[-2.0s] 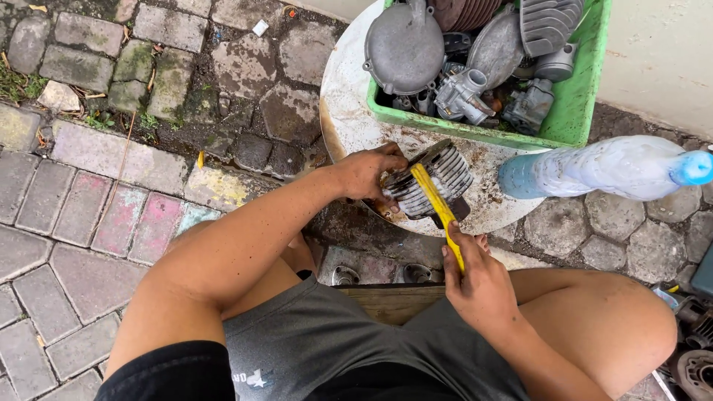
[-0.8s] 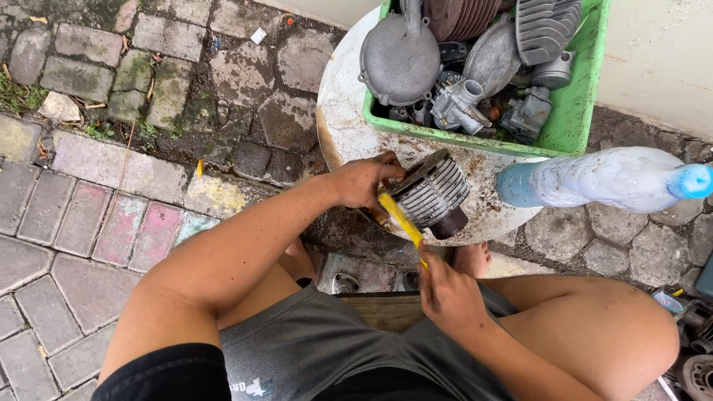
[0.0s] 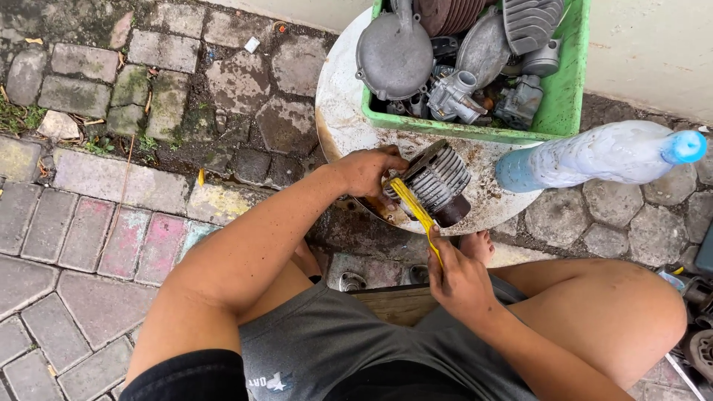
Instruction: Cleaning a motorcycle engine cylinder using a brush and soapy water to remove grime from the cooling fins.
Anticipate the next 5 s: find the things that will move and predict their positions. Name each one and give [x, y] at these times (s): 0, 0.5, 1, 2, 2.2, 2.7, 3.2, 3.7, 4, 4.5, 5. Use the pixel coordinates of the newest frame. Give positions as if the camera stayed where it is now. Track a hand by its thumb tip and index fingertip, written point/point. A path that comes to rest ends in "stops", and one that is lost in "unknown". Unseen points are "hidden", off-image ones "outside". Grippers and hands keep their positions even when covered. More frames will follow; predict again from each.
finned metal engine cylinder: [435, 183] [431, 186] [432, 187] [436, 198] [439, 197] [447, 195] [453, 186] [422, 197] [425, 186] [439, 176] [442, 173]
yellow scrub brush: [420, 213] [439, 212] [412, 232] [406, 228] [413, 235] [489, 201] [496, 174] [441, 205] [434, 201] [444, 198] [475, 172]
left hand: [391, 207]/[409, 168] [392, 215]/[399, 174] [386, 209]/[397, 176] [422, 182]/[406, 175] [421, 181]/[406, 178] [433, 223]/[425, 171] [450, 216]/[438, 162] [409, 237]/[403, 178] [413, 224]/[407, 169] [433, 213]/[421, 159] [436, 208]/[432, 151]
right hand: [431, 257]/[429, 240] [438, 257]/[436, 236] [424, 268]/[421, 242] [420, 276]/[412, 236] [426, 274]/[416, 241] [512, 241]/[502, 213] [515, 212]/[503, 195] [476, 243]/[463, 215] [475, 228]/[462, 208] [482, 232]/[471, 216] [496, 220]/[483, 200]

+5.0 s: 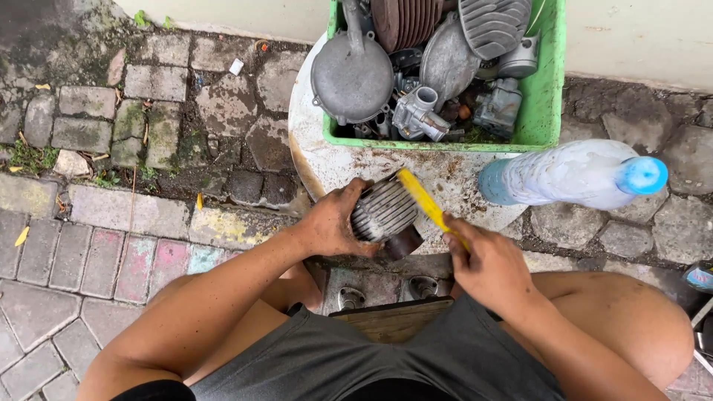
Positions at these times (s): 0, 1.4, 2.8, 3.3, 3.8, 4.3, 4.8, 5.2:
finned metal engine cylinder: [387, 214] [371, 232] [398, 223] stops
yellow scrub brush: [429, 205] [409, 218] [428, 208] [398, 235] [444, 205] [435, 211] [419, 220] [435, 209]
left hand: [382, 251]/[376, 191] [357, 269]/[360, 205] [394, 266]/[395, 186] [383, 265]/[391, 181] stops
right hand: [452, 256]/[439, 234] [430, 252]/[423, 237] [451, 259]/[437, 230] [430, 281]/[415, 250] [463, 249]/[450, 231] [464, 244]/[451, 227] [451, 256]/[439, 240] [454, 256]/[442, 239]

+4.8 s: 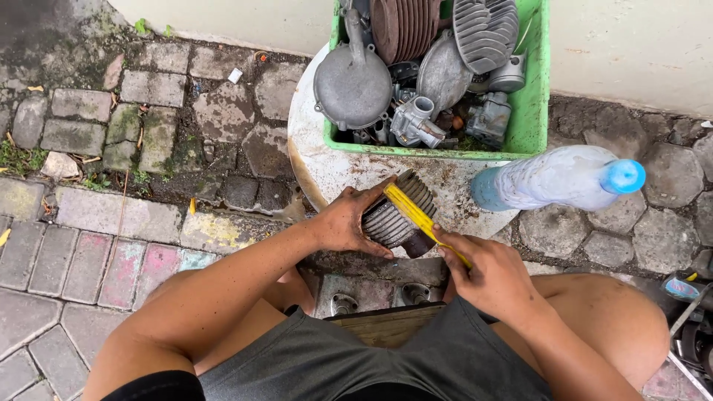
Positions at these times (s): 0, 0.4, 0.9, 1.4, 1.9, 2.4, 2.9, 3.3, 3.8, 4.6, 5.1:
yellow scrub brush: [419, 217] [434, 208] [424, 209] [423, 212] [408, 227] [431, 214] [426, 213] [432, 203] [431, 211] [425, 219] [437, 205]
right hand: [449, 252]/[437, 237] [452, 253]/[440, 237] [444, 257]/[433, 230] [444, 264]/[433, 235] [433, 261]/[425, 237] [456, 252]/[446, 234] [451, 250]/[442, 233] [449, 249]/[441, 232] [455, 248]/[444, 232] [453, 250]/[440, 234] [456, 243]/[444, 230]

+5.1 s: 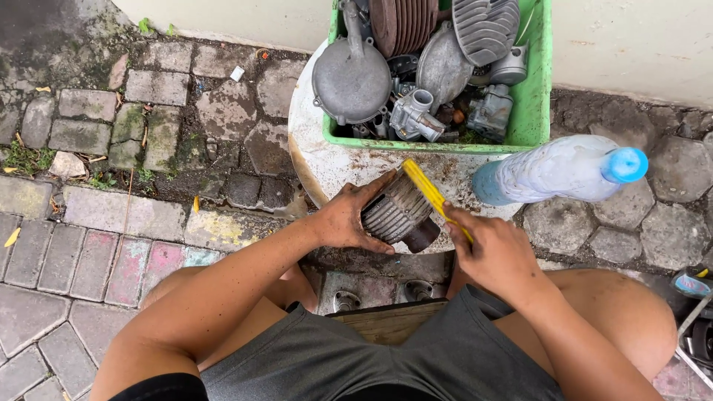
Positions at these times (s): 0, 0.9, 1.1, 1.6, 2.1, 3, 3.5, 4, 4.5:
yellow scrub brush: [435, 197] [412, 205] [420, 193] [430, 185] [429, 188] [429, 189] [433, 191] [420, 205] [427, 201]

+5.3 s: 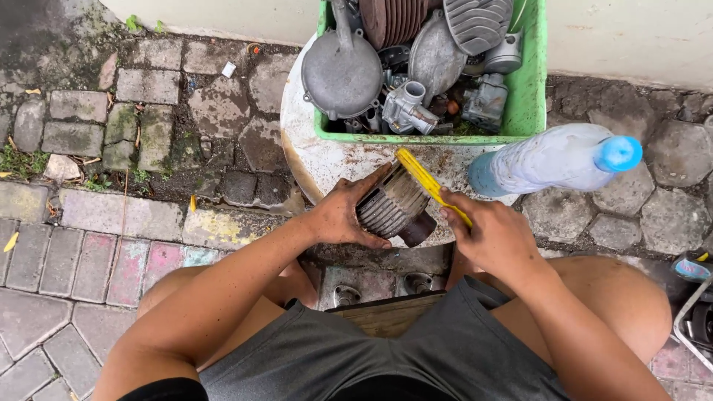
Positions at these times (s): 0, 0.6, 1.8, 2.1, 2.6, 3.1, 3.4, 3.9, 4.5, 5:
finned metal engine cylinder: [394, 205] [395, 205] [395, 220] [403, 222] [412, 228] [370, 228] [352, 217] [379, 249] [376, 252] [384, 235]
yellow scrub brush: [431, 185] [428, 185] [428, 199] [439, 230] [449, 240] [420, 235] [399, 224] [406, 232] [398, 236] [418, 221]
left hand: [389, 252]/[388, 172] [388, 250]/[388, 168] [388, 261]/[389, 179] [410, 254]/[390, 187] [425, 245]/[401, 197] [364, 230]/[341, 211] [337, 210]/[318, 195] [389, 265]/[380, 220] [383, 268]/[377, 223] [390, 257]/[383, 207]
right hand: [447, 225]/[437, 212] [446, 225]/[437, 213] [448, 229]/[438, 217] [460, 274]/[452, 240] [454, 283]/[456, 250] [438, 264]/[430, 249] [418, 249]/[410, 235] [418, 264]/[412, 242] [413, 266]/[408, 254] [427, 250]/[419, 241]

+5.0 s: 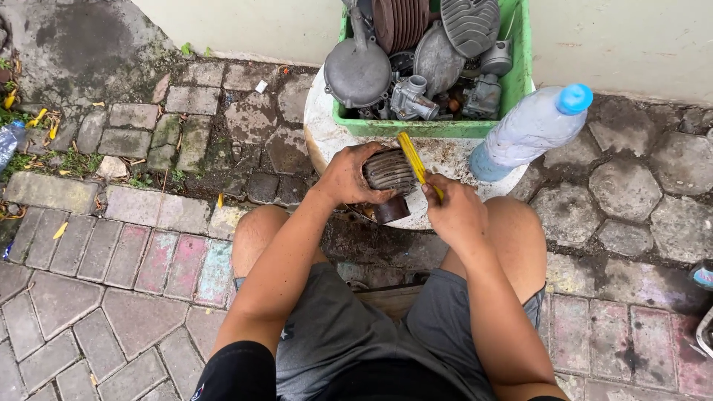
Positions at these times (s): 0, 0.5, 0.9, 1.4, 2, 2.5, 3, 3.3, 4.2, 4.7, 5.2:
finned metal engine cylinder: [389, 178] [388, 176] [389, 176] [392, 180] [395, 182] [403, 179] [409, 179] [403, 179] [389, 185] stops
yellow scrub brush: [418, 166] [418, 163] [414, 165] [419, 166] [419, 171] [425, 168] [416, 171] [419, 169] [393, 156] [393, 152] [402, 162]
left hand: [394, 196]/[388, 155] [394, 193]/[387, 153] [394, 193]/[386, 153] [397, 196]/[386, 154] [401, 199]/[388, 155] [411, 197]/[395, 152] [425, 192]/[400, 151] [409, 204]/[388, 154] [400, 202]/[382, 159] stops
right hand: [425, 190]/[419, 186] [426, 187]/[423, 183] [422, 193]/[417, 186] [425, 192]/[422, 188] [424, 198]/[421, 189] [432, 200]/[428, 189] [430, 199]/[425, 186] [435, 192]/[429, 181] [411, 175]/[406, 167] [413, 173]/[408, 167] [415, 185]/[411, 177]

